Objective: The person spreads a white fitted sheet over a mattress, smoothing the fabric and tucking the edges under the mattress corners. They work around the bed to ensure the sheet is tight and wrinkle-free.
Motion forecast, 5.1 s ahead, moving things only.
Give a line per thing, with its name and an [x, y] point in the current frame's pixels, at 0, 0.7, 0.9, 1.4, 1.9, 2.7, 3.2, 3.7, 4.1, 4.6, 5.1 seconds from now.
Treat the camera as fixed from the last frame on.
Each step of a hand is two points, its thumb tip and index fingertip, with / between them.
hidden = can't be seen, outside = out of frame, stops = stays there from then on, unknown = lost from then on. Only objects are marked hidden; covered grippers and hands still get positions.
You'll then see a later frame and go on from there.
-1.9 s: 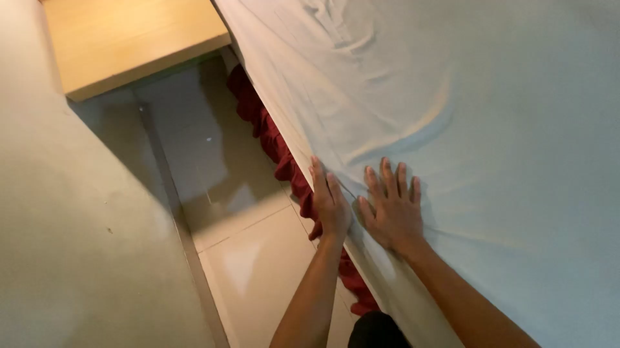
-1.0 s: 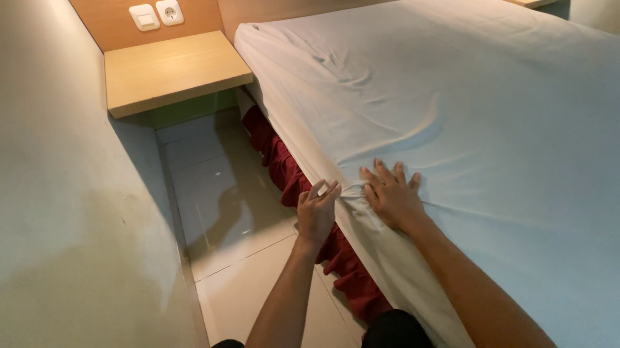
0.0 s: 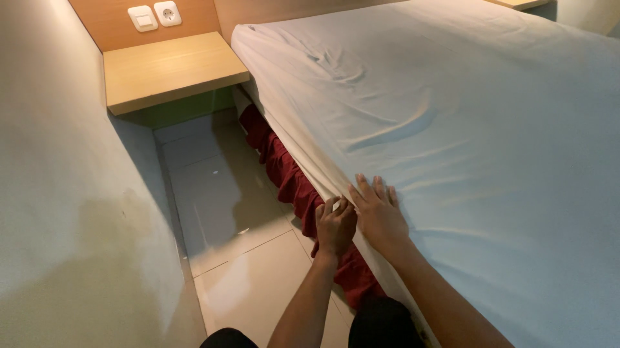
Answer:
white fitted sheet: [455, 140] [455, 143] [453, 141] [450, 147] [448, 153] [490, 167] [510, 166] [486, 154] [483, 146] [485, 132] [499, 138]
left hand: [353, 212]/[353, 204] [334, 219]/[329, 198] [348, 230]/[325, 196] [330, 217]/[329, 194] [338, 244]/[342, 223] [342, 264]/[345, 229] [364, 230]/[354, 198] [401, 232]/[395, 201] [393, 209]/[393, 201] [391, 218]/[394, 206] [422, 211]/[413, 191]
right hand: [358, 213]/[352, 185] [351, 218]/[345, 197] [346, 211]/[343, 186] [334, 239]/[341, 196] [341, 267]/[347, 228] [352, 282]/[352, 245] [363, 241]/[362, 230] [403, 230]/[394, 192] [405, 214]/[392, 201] [421, 223]/[407, 195] [424, 214]/[410, 185]

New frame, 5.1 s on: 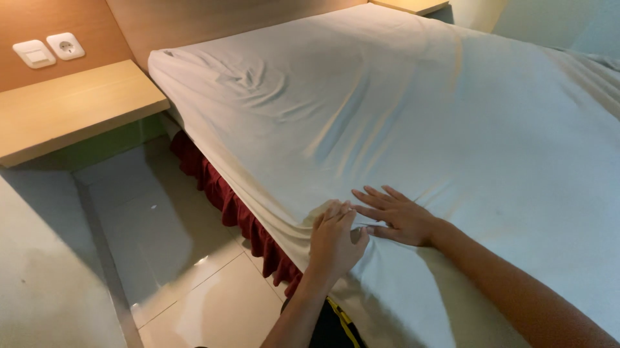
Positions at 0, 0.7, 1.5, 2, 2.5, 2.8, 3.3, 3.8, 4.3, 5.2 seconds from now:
white fitted sheet: [417, 155] [432, 155] [437, 163] [438, 153] [456, 174] [451, 187] [446, 189] [443, 189] [453, 183] [475, 196]
left hand: [364, 230]/[353, 212] [369, 229]/[366, 223] [396, 229]/[396, 222] [400, 247]/[399, 232] [413, 265]/[406, 241] [414, 269]/[406, 243] [413, 275]/[406, 247] [410, 276]/[404, 248] [386, 228]/[383, 212] [398, 262]/[402, 245]
right hand: [367, 232]/[352, 205] [408, 222]/[391, 208] [429, 215]/[414, 200] [434, 234]/[425, 210] [442, 250]/[453, 214] [442, 251]/[452, 214] [439, 255]/[450, 217] [436, 258]/[448, 221] [416, 221]/[424, 194] [419, 261]/[410, 239]

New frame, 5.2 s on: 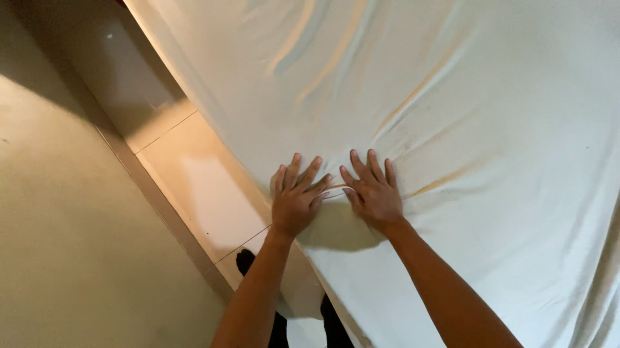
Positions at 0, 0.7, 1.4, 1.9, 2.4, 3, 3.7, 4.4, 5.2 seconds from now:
white fitted sheet: [417, 126] [422, 127] [439, 122] [430, 128] [429, 143] [436, 156] [445, 171] [440, 204] [444, 213]
left hand: [323, 193]/[330, 176] [369, 214]/[366, 185] [391, 186]/[395, 169] [381, 207]/[382, 185] [387, 211]/[387, 199] [393, 265]/[394, 230] [387, 252]/[394, 233] [373, 262]/[374, 249] [388, 289]/[387, 277]
right hand: [346, 191]/[341, 169] [388, 205]/[394, 168] [419, 183]/[423, 165] [405, 217]/[415, 190] [401, 221]/[401, 201] [395, 277]/[407, 237] [410, 267]/[413, 238] [404, 268]/[397, 243] [410, 306]/[410, 282]

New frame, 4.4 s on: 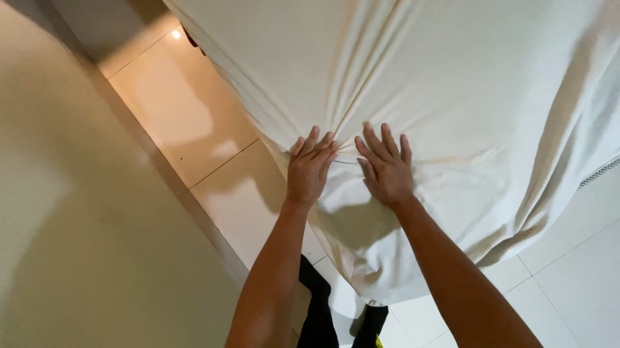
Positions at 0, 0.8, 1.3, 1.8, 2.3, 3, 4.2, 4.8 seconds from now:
white fitted sheet: [397, 97] [402, 109] [403, 115] [396, 112] [389, 117] [383, 113] [364, 112] [364, 107]
left hand: [335, 154]/[337, 144] [348, 180]/[349, 171] [341, 207]/[341, 196] [383, 241]/[357, 213] [363, 235]/[354, 211] [363, 236]/[359, 215] [338, 231]/[342, 223] [354, 244]/[342, 222]
right hand: [363, 159]/[357, 136] [367, 196]/[369, 175] [363, 227]/[360, 205] [392, 246]/[402, 211] [379, 242]/[389, 209] [382, 241]/[390, 206] [369, 242]/[378, 205] [380, 242]/[361, 216]

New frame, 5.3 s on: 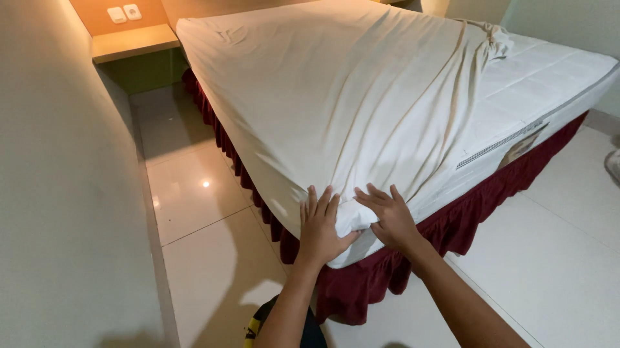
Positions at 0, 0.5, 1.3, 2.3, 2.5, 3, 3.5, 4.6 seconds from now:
white fitted sheet: [334, 97] [328, 91] [339, 83] [343, 91] [343, 89] [345, 89] [342, 96] [333, 112]
left hand: [357, 233]/[336, 195] [335, 229]/[342, 207] [348, 218]/[342, 191] [336, 217]/[343, 199] [341, 226]/[347, 207] [328, 225]/[340, 199] [321, 243]/[329, 214] [330, 268]/[329, 243]
right hand: [380, 223]/[355, 197] [353, 232]/[356, 198] [361, 212]/[350, 182] [358, 227]/[353, 190] [358, 220]/[355, 190] [374, 226]/[357, 192] [379, 244]/[359, 210] [375, 263]/[364, 240]

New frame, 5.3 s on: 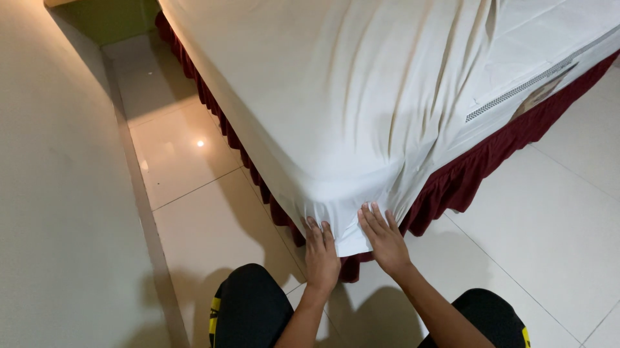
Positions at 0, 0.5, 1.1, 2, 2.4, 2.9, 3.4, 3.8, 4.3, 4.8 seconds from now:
white fitted sheet: [334, 82] [331, 88] [340, 92] [348, 93] [348, 93] [329, 86] [327, 66] [329, 60] [332, 64] [328, 57]
left hand: [327, 244]/[323, 220] [324, 244]/[324, 219] [342, 240]/[326, 218] [328, 228]/[308, 210] [353, 239]/[346, 217] [331, 233]/[344, 219] [338, 243]/[352, 226] [354, 252]/[360, 226] [365, 202]/[369, 173] [368, 182]/[367, 164]
right hand: [379, 236]/[360, 211] [376, 242]/[360, 212] [363, 235]/[367, 212] [349, 238]/[355, 211] [357, 227]/[354, 206] [354, 238]/[361, 207] [362, 238]/[359, 211] [363, 236]/[363, 215] [381, 227]/[386, 201] [393, 180]/[394, 153]

